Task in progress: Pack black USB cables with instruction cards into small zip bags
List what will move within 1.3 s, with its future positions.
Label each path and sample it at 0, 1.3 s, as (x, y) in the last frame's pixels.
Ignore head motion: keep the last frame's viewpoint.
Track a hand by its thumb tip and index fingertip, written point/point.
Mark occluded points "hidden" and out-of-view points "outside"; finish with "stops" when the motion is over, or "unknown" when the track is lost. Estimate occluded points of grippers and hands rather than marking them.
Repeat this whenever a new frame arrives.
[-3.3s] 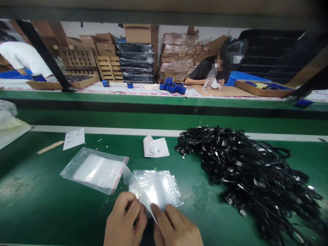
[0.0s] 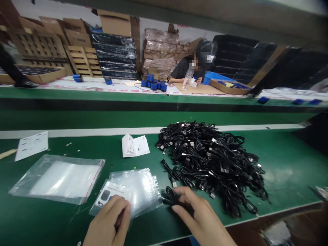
bundled black USB cable: (173, 199) (148, 216)
right hand: (179, 205)/(175, 199) (135, 220)/(149, 211)

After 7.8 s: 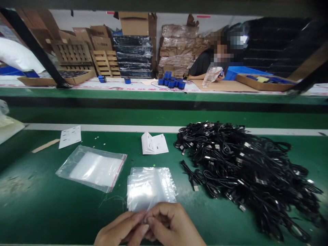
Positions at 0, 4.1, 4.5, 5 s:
small clear zip bag with instruction card: hidden (143, 199) (140, 198) (143, 209)

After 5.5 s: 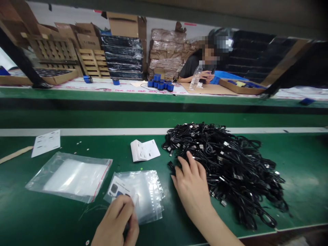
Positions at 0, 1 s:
bundled black USB cable: (173, 169) (143, 213)
left hand: (131, 213)/(136, 215) (131, 218)/(136, 223)
right hand: (176, 173)/(175, 167) (145, 222)/(133, 213)

